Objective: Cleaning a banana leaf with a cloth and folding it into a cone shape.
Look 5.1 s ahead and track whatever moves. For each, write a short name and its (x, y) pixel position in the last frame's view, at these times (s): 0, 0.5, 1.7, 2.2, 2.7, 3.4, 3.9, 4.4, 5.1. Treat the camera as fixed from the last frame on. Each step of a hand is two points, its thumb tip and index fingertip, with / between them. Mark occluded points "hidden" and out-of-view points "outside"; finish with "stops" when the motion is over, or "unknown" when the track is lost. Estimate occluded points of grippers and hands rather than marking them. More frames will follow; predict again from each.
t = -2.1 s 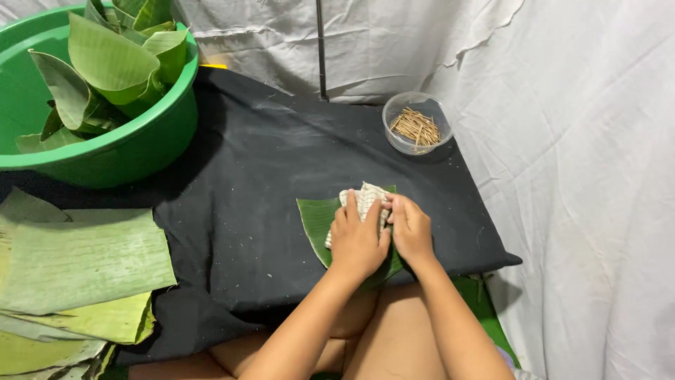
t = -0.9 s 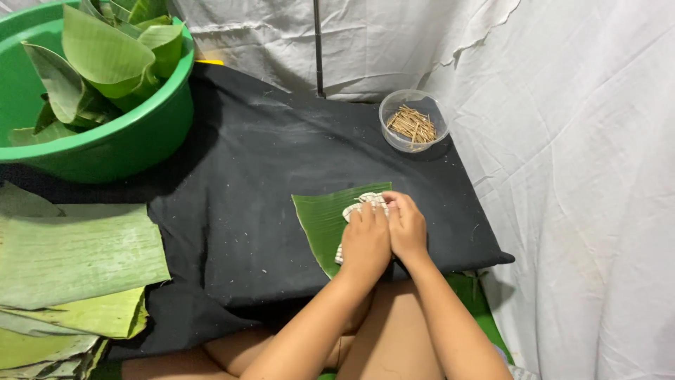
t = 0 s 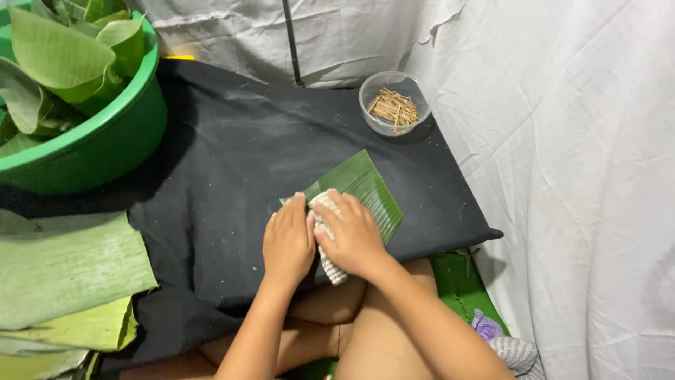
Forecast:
white checkered cloth: (328, 232) (412, 199) (441, 190) stops
dark green banana leaf piece: (356, 201) (351, 207) (325, 229) (322, 248) (318, 236) (301, 252) (308, 259) (294, 264) (290, 267)
left hand: (312, 218)/(302, 196) (332, 229)/(305, 205) (265, 276)/(285, 260) (301, 234)/(298, 201) (283, 228)/(288, 215) (288, 220)/(298, 211) (286, 220)/(291, 211) (290, 227)/(288, 190) (285, 226)/(282, 180)
right hand: (318, 232)/(317, 208) (413, 198)/(403, 181) (372, 213)/(365, 215) (357, 213)/(343, 210) (365, 196)/(362, 186) (307, 188)/(305, 189) (304, 195)/(306, 199) (278, 215)/(281, 211) (272, 200)/(273, 203)

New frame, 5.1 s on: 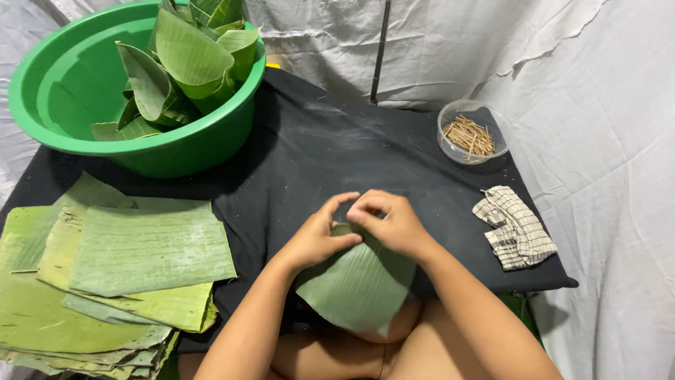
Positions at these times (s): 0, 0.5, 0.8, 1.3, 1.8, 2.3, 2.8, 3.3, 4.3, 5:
dark green banana leaf piece: (361, 282) (360, 282) (361, 275) (361, 232) (367, 241) (367, 247) (363, 225) (359, 204) (336, 206) (366, 208)
left hand: (359, 240)/(361, 195) (360, 246)/(365, 199) (357, 245)/(365, 212) (335, 209)/(339, 195) (344, 234)/(352, 211) (349, 236)/(355, 215) (336, 217)/(340, 186) (326, 198)/(328, 185) (324, 188)/(313, 186) (342, 233)/(337, 178)
right hand: (351, 213)/(351, 216) (362, 207)/(363, 212) (384, 219)/(384, 225) (397, 219)/(397, 194) (382, 214)/(372, 195) (380, 227)/(373, 211) (394, 192)/(393, 196) (400, 185)/(452, 145) (388, 227)/(389, 219) (383, 200)/(379, 194)

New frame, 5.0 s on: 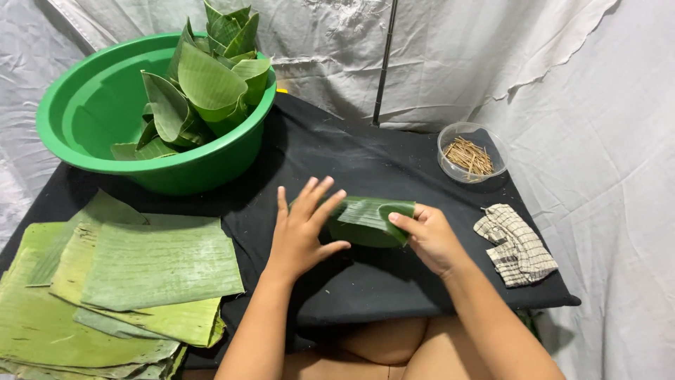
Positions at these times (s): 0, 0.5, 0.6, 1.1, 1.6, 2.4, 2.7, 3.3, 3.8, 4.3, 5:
dark green banana leaf piece: (370, 222) (380, 254) (379, 257) (378, 250) (374, 265) (363, 261) (371, 255) (371, 243) (374, 241) (380, 258) (372, 248)
left hand: (347, 246)/(343, 193) (355, 259)/(367, 223) (365, 255)/(371, 222) (360, 238)/(368, 219) (368, 274)/(380, 241) (366, 259)/(369, 214) (365, 257)/(373, 218) (360, 238)/(370, 225) (365, 260)/(366, 212) (358, 250)/(372, 222) (356, 229)/(361, 222)
right hand: (386, 214)/(382, 209) (379, 231)/(376, 225) (379, 239)/(377, 230) (392, 212)/(399, 229) (371, 250)/(371, 248) (375, 219)/(373, 221) (374, 217)/(371, 225) (392, 236)/(375, 225) (402, 208)/(397, 204) (383, 216)/(375, 217) (395, 210)/(388, 210)

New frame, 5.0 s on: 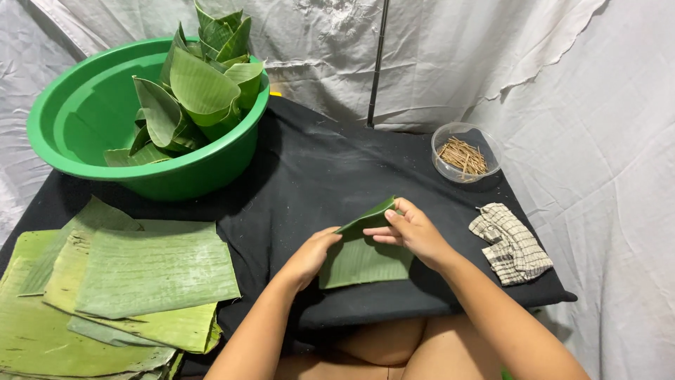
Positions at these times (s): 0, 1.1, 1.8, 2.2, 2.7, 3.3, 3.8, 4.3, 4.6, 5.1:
dark green banana leaf piece: (365, 251) (358, 248) (361, 249) (357, 251) (358, 248) (350, 240) (356, 247) (356, 251) (357, 253) (356, 280)
left hand: (349, 233)/(354, 226) (335, 236)/(337, 225) (333, 237)/(336, 223) (333, 235)/(338, 223) (328, 231)/(337, 225) (335, 230)/(331, 218) (341, 245)/(337, 232) (339, 253)/(343, 220) (332, 248)/(349, 227) (351, 277)/(364, 253)
right hand: (388, 213)/(381, 213) (368, 234)/(369, 223) (380, 220)/(380, 208) (380, 228)/(371, 217) (375, 244)/(360, 234) (374, 241)/(390, 198) (375, 229)/(368, 224) (372, 235)/(365, 224) (378, 232)/(371, 227) (370, 256)/(362, 254)

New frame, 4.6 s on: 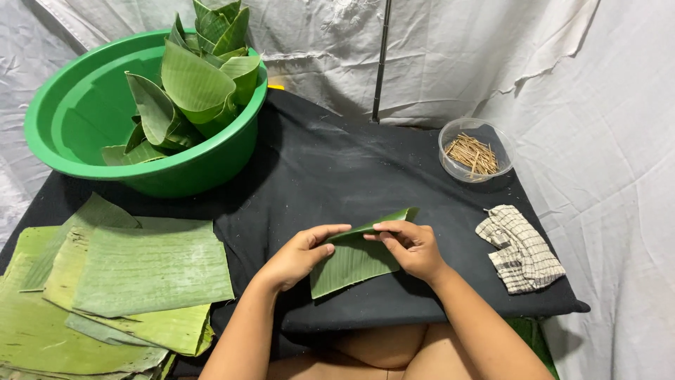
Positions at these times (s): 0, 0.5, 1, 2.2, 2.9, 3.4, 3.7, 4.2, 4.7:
dark green banana leaf piece: (356, 253) (356, 281) (353, 273) (358, 242) (356, 228) (356, 227) (354, 228) (353, 225) (337, 234)
left hand: (331, 248)/(349, 226) (351, 277)/(365, 252) (357, 254)/(363, 261) (342, 239)/(336, 234) (319, 208)/(327, 205) (299, 208)/(318, 207) (319, 209)/(320, 209) (313, 212)/(306, 205) (296, 204)/(293, 206)
right hand: (379, 233)/(371, 228) (370, 258)/(361, 256) (374, 262)/(365, 250) (371, 244)/(385, 203) (365, 241)/(366, 220) (370, 241)/(367, 232) (369, 242)/(365, 237) (380, 232)/(417, 185) (352, 261)/(340, 265)

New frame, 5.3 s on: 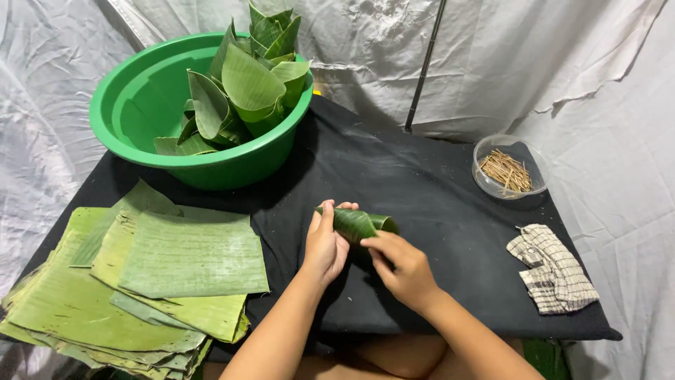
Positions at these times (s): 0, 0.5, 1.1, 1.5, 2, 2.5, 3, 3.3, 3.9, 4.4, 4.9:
dark green banana leaf piece: (359, 226) (391, 214) (366, 240) (360, 243) (357, 238) (356, 248) (363, 261) (356, 253) (342, 250) (356, 248) (356, 232)
left hand: (326, 204)/(333, 203) (350, 209)/(350, 207) (327, 204)/(331, 200) (314, 206)/(317, 205) (312, 203)/(315, 197) (302, 207)/(306, 200) (350, 244)/(366, 206) (348, 213)/(346, 223) (320, 199)/(319, 219) (328, 207)/(334, 210) (343, 233)/(356, 224)
right hand: (371, 251)/(361, 240) (396, 234)/(423, 227) (361, 248)/(378, 230) (346, 250)/(319, 245) (354, 251)/(362, 231) (354, 276)/(340, 264) (371, 243)/(386, 248) (370, 242)/(383, 251) (363, 249)/(353, 245) (351, 269)/(341, 260) (380, 258)/(370, 250)

